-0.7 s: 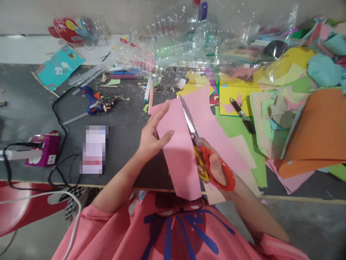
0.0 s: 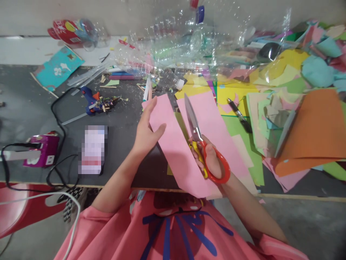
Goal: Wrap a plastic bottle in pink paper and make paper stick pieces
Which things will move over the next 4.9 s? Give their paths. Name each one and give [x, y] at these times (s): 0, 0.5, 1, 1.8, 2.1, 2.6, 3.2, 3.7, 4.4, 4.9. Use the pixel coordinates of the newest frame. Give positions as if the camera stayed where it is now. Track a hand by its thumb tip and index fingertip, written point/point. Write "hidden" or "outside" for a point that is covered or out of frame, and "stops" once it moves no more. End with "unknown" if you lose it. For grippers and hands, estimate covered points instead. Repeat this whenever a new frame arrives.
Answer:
scissors with red and yellow handles: [199, 139] [212, 143] [208, 144] [238, 133] [251, 125] [240, 116] stops
large pink paper sheet: [210, 130] [210, 130] [210, 130] [210, 130] [210, 130] [212, 139] [209, 136] [211, 142] [200, 128] [194, 134]
narrow pink paper strip: [176, 147] [171, 148] [166, 151] [150, 140] stops
left hand: [168, 125]/[159, 101] [176, 148]/[168, 128] [168, 138]/[165, 119] [191, 160]/[195, 151] [189, 155]/[192, 149] [188, 154]/[191, 149] [188, 153]/[192, 147] [164, 119]/[157, 108] [170, 124]/[168, 120] [171, 126]/[170, 121]
right hand: [207, 143]/[190, 145] [219, 134]/[195, 137] [216, 134]/[195, 136] [228, 138]/[232, 129] [246, 133]/[249, 121] [221, 126]/[229, 131] [215, 129]/[224, 128] [211, 134]/[207, 127] [179, 101]/[180, 92] [152, 84]/[148, 60]

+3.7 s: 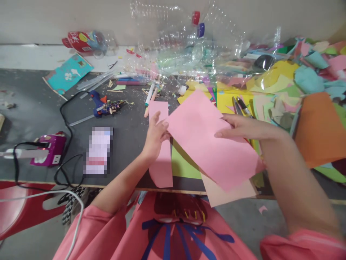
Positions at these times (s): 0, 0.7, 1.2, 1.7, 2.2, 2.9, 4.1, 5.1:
large pink paper sheet: [214, 141] [203, 128] [197, 134] [209, 140] [217, 134] [221, 129] [225, 124] [223, 118]
clear plastic bottle with white cap: hidden [160, 78] [165, 80] [196, 127] [192, 142] [191, 114] [190, 108] [192, 111]
left hand: [168, 121]/[161, 112] [173, 126]/[172, 123] [175, 128]/[173, 124] [174, 129]/[176, 126] [179, 130]/[181, 124] [178, 130]/[182, 118] [184, 143]/[181, 114] [185, 143]/[187, 117]
right hand: [212, 135]/[208, 129] [183, 105]/[183, 97] [157, 89]/[154, 68] [206, 121]/[191, 118] [197, 142]/[198, 123] [193, 127]/[197, 104] [196, 131]/[200, 108] [194, 129]/[198, 112]

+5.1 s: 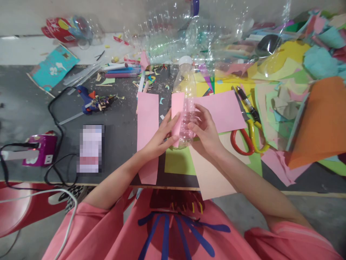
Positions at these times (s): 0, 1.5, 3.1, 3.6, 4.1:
large pink paper sheet: [214, 113] [210, 121] [179, 124] [176, 128] [175, 129]
clear plastic bottle with white cap: [184, 105] [181, 109] [170, 115] stops
left hand: [178, 140]/[180, 112] [187, 151]/[182, 115] [171, 131]/[169, 115] [175, 133]/[172, 114] unknown
right hand: [187, 125]/[192, 106] [178, 135]/[193, 124] [183, 138]/[177, 125] [175, 143]/[182, 120] [178, 143]/[181, 121]

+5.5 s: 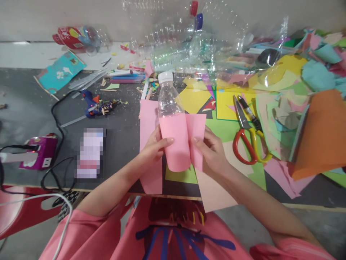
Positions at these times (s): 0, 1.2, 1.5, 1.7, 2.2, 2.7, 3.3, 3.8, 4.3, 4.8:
large pink paper sheet: [178, 141] [186, 137] [186, 137] [186, 137] [184, 135] [188, 128] [180, 133] [182, 130] [181, 124] [191, 126]
clear plastic bottle with white cap: [174, 123] [175, 134] [175, 135] [175, 135] [175, 133] [178, 115] [170, 120] [169, 138] [175, 143] [186, 142]
left hand: [176, 138]/[175, 126] [175, 138]/[174, 125] [179, 139]/[171, 124] [181, 141]/[173, 123] [180, 139]/[178, 128] [168, 134]/[159, 114] [176, 140]/[166, 114] unknown
right hand: [192, 137]/[188, 141] [193, 151]/[179, 131] [190, 139]/[183, 128] [192, 137]/[182, 129] [189, 146]/[179, 132] [188, 136]/[190, 110] [191, 144]/[185, 129] [191, 140]/[184, 121] [188, 136]/[193, 110] [189, 135]/[175, 125]

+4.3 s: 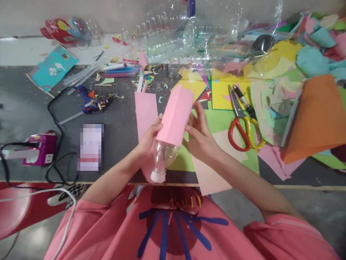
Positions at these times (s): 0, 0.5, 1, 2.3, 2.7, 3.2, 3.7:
large pink paper sheet: [177, 116] [186, 117] [189, 116] [190, 117] [190, 117] [192, 115] [196, 109]
narrow pink paper strip: [147, 133] [147, 133] [147, 133] [147, 133] [147, 133] [147, 133] [158, 144]
clear plastic bottle with white cap: [171, 134] [182, 133] [187, 131] [186, 132] [187, 132] [190, 131] [194, 126]
left hand: [164, 122]/[171, 121] [171, 127]/[174, 113] [183, 159]/[182, 125] [180, 137]/[182, 118] [180, 140]/[178, 122] [179, 136]/[181, 122] [164, 134]/[164, 120]
right hand: [184, 127]/[188, 101] [184, 125]/[171, 117] [189, 122]/[180, 116] [189, 124]/[179, 117] [191, 125]/[180, 123] [192, 121]/[184, 120] [199, 111]/[191, 114]

